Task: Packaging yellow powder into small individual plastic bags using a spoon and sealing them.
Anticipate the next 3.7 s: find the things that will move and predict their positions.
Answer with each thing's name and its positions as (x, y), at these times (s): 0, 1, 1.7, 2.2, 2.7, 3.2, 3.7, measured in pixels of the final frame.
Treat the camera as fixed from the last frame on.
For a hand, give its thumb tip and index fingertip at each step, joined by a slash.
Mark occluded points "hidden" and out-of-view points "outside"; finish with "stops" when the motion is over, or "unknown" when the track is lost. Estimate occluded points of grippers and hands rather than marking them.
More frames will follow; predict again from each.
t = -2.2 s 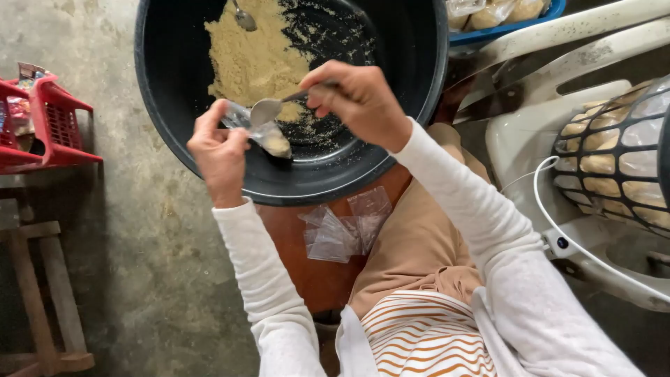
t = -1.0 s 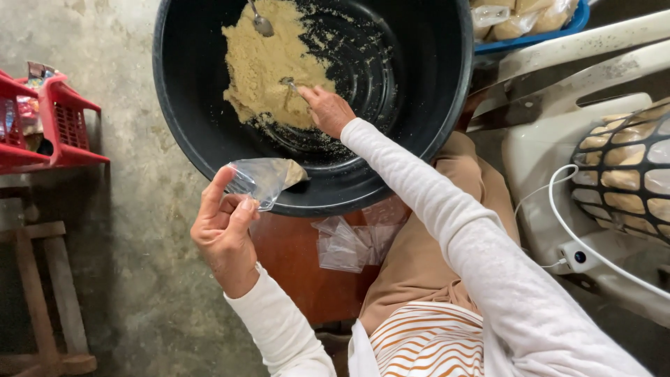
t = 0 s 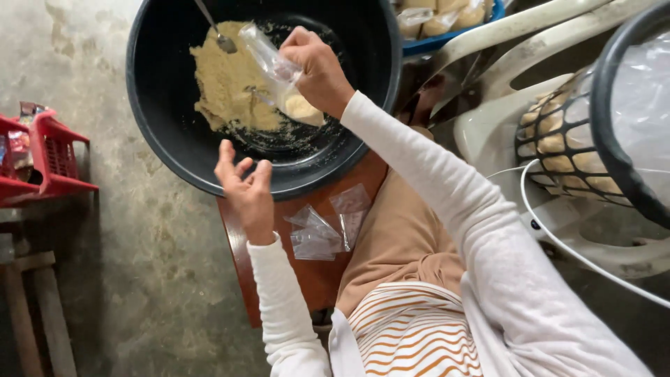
small clear plastic bag: (283, 79) (300, 70) (266, 87) (259, 123) (270, 105) outside outside
left hand: (263, 161)/(227, 143) (336, 115)/(279, 79) (263, 92)/(277, 83) (242, 116)/(256, 103) (286, 107)/(299, 97) (655, 170)/(656, 176) outside
right hand: (274, 69)/(281, 74) (277, 47)/(298, 61) (287, 73)/(292, 31) (294, 137)/(308, 95) (442, 241)/(438, 243) outside outside

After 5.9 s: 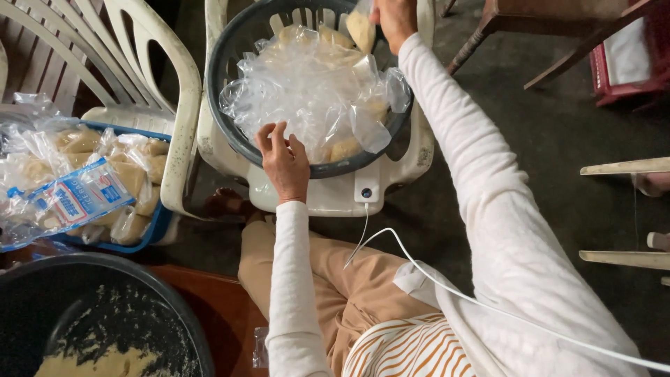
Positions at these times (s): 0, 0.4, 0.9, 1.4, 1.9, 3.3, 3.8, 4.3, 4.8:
small clear plastic bag: (363, 23) (371, 41) (390, 61) hidden hidden hidden hidden hidden hidden
small clear plastic bag: (261, 346) (261, 346) (261, 346) (261, 346) outside outside outside outside outside
left hand: (289, 138)/(287, 125) (287, 139)/(288, 130) (276, 208)/(268, 193) outside outside outside outside outside outside
right hand: outside/(375, 4) (367, 30)/(383, 36) (370, 80)/(359, 77) unknown

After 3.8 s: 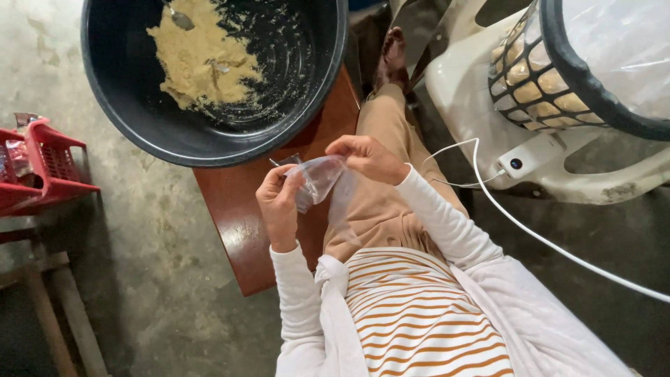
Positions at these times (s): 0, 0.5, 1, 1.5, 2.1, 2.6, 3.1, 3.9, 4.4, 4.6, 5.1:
metal spoon: (220, 66) (220, 66) (220, 66) (220, 66) (220, 66) (220, 66) (220, 66) (223, 65) (239, 28) (264, 39) (255, 48)
small clear plastic bag: (322, 180) (320, 171) (318, 170) (324, 164) (319, 167) (319, 161) (271, 158) (115, 70) (153, 69) (147, 69) (172, 73)
left hand: (301, 170)/(299, 166) (312, 169)/(314, 168) (306, 164)/(308, 169) (311, 163)/(308, 162) (303, 170)/(315, 163) (307, 174)/(316, 165) (240, 164)/(236, 153) (124, 88)/(111, 61) (146, 90)/(135, 71) (137, 89)/(129, 68) (163, 82)/(157, 70)
right hand: (344, 167)/(325, 151) (330, 152)/(324, 143) (326, 153)/(325, 146) (320, 164)/(322, 140) (335, 164)/(318, 167) (335, 159)/(322, 154) (295, 142)/(287, 134) (224, 77)/(208, 62) (222, 11)/(218, 9) (247, 10)/(247, 18) (240, 22)/(237, 26)

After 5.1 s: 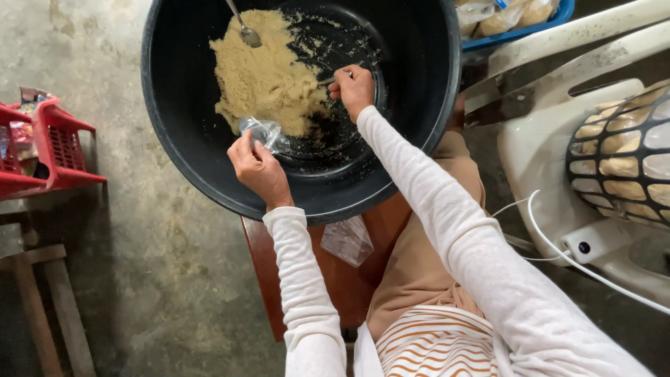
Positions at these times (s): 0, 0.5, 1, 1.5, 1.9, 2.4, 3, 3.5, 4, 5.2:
metal spoon: (325, 83) (315, 92) (288, 126) (298, 92) (343, 120) (332, 110) (332, 102) (314, 120) (325, 91) (334, 82)
small clear plastic bag: (262, 132) (267, 133) (271, 129) (262, 142) (254, 164) (249, 165) (252, 164) (251, 164) (253, 163) (244, 173)
left hand: (253, 143)/(249, 131) (262, 145)/(257, 128) (273, 148)/(260, 121) (262, 162)/(240, 136) (248, 188)/(227, 171) (249, 188)/(232, 172) (249, 186)/(232, 170) (251, 185)/(231, 172) (250, 185)/(233, 170) (244, 192)/(227, 176)
right hand: (336, 75)/(332, 78) (340, 72)/(334, 81) (284, 121)/(285, 129) (329, 84)/(322, 87) (352, 93)/(352, 101) (345, 83)/(343, 90) (349, 81)/(347, 84) (331, 100)/(327, 103) (344, 76)/(339, 83) (345, 70)/(342, 74)

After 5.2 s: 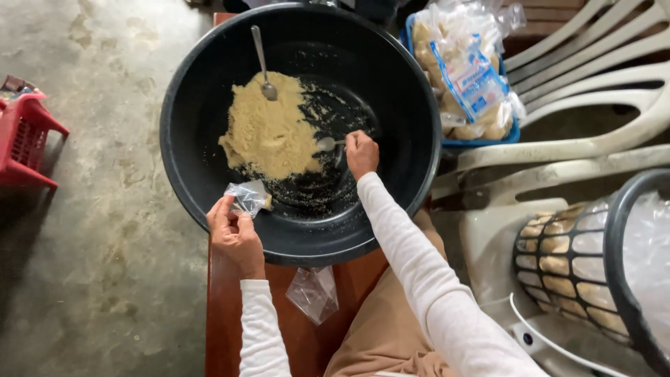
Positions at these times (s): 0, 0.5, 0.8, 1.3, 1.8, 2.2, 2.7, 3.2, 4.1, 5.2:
metal spoon: (338, 142) (312, 142) (336, 156) (327, 164) (308, 155) (320, 144) (310, 157) (287, 171) (293, 162) (254, 173)
small clear plastic bag: (248, 197) (248, 197) (250, 197) (250, 197) (257, 194) (267, 179) (281, 178) (274, 178) (261, 215) (259, 220)
left hand: (243, 214)/(232, 195) (243, 215)/(231, 196) (242, 216)/(231, 198) (243, 214)/(234, 198) (250, 208)/(244, 192) (253, 185)/(258, 166) (268, 181)/(269, 157) (264, 190)/(258, 159) (238, 235)/(230, 208) (242, 237)/(238, 219)
right hand: (350, 135)/(346, 138) (328, 138)/(324, 139) (349, 140)/(346, 143) (344, 146)/(341, 150) (328, 146)/(324, 147) (348, 130)/(342, 134) (324, 136)/(321, 149) (297, 172)/(290, 174) (312, 150)/(309, 151) (277, 170)/(275, 169)

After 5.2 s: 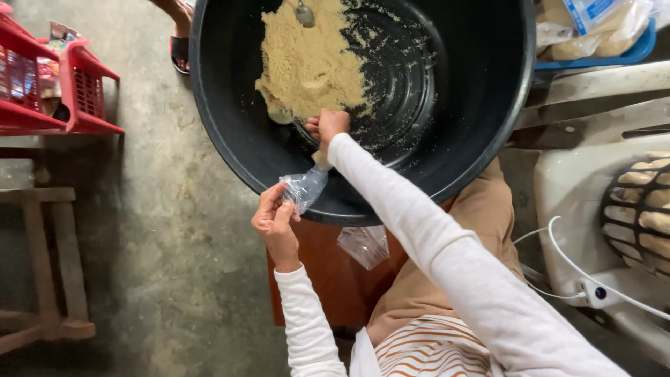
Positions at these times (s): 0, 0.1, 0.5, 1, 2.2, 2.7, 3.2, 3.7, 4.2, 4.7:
metal spoon: (296, 119) (298, 117) (310, 120) (290, 110) (315, 125) (339, 122) (368, 117) (346, 106) (368, 100) (394, 122)
small clear plastic bag: (306, 185) (304, 184) (306, 189) (303, 191) (312, 190) (300, 186) (295, 155) (308, 146) (326, 146) (336, 147)
left hand: (290, 204)/(284, 185) (290, 204)/(283, 186) (289, 207)/(284, 189) (289, 207)/(283, 190) (295, 205)/(292, 188) (280, 200)/(269, 177) (277, 166)/(269, 148) (298, 153)/(288, 135) (317, 156)/(311, 132) (323, 157)/(325, 125)
right hand: (321, 114)/(319, 113) (320, 110)/(317, 109) (331, 115)/(327, 115) (310, 113)/(304, 109) (335, 119)/(327, 119) (355, 117)/(351, 116) (385, 99)/(383, 99) (355, 92)/(351, 93) (391, 85)/(386, 88) (430, 86)/(420, 100)

